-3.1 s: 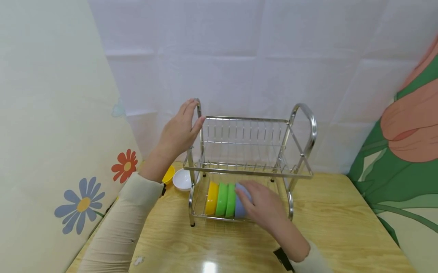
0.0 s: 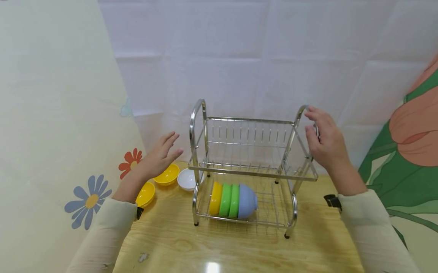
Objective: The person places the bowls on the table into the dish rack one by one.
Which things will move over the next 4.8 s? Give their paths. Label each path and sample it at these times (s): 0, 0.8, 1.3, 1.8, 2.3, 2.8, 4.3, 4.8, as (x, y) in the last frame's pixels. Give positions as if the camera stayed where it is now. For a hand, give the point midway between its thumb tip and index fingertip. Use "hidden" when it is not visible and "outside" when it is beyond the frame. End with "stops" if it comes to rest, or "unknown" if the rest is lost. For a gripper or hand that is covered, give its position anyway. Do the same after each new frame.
left hand: (182, 143) (187, 169) (187, 177) (188, 181) (190, 181) (192, 183) (187, 179) (179, 179)

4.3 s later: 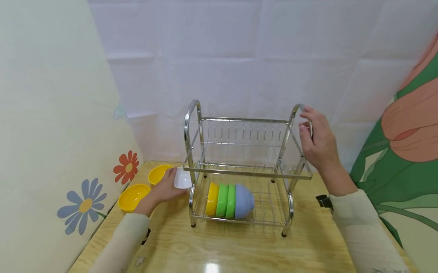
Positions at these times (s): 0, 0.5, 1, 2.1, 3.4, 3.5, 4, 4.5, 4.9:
white bowl: (183, 178) (177, 178) (172, 179) (179, 191) (218, 202) (220, 203) (232, 204) (238, 204) (241, 206)
left hand: (183, 180) (175, 180) (169, 183) (176, 195) (217, 207) (219, 207) (232, 208) (237, 209) (241, 210)
right hand: (307, 119) (307, 119) (307, 119) (310, 126) (259, 197) (256, 196) (250, 194) stops

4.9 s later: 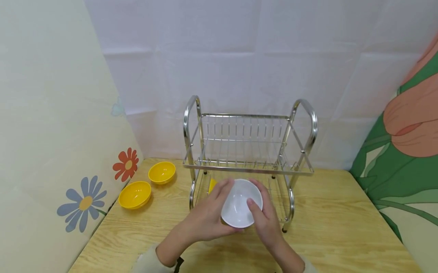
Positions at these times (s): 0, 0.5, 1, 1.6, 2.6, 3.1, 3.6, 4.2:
white bowl: (241, 202) (249, 202) (264, 197) (268, 198) (262, 200) (259, 203) (257, 205) (254, 205)
left hand: (241, 207) (235, 203) (202, 188) (173, 159) (191, 123) (197, 119) (200, 115) (202, 110)
right hand: (252, 191) (258, 188) (271, 183) (273, 180) (260, 180) (255, 180) (252, 183) (247, 183)

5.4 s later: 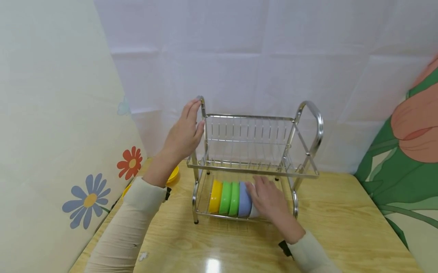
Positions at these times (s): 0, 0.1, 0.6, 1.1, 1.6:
right hand: (253, 181) (253, 180) (257, 185) (270, 196) (288, 178)

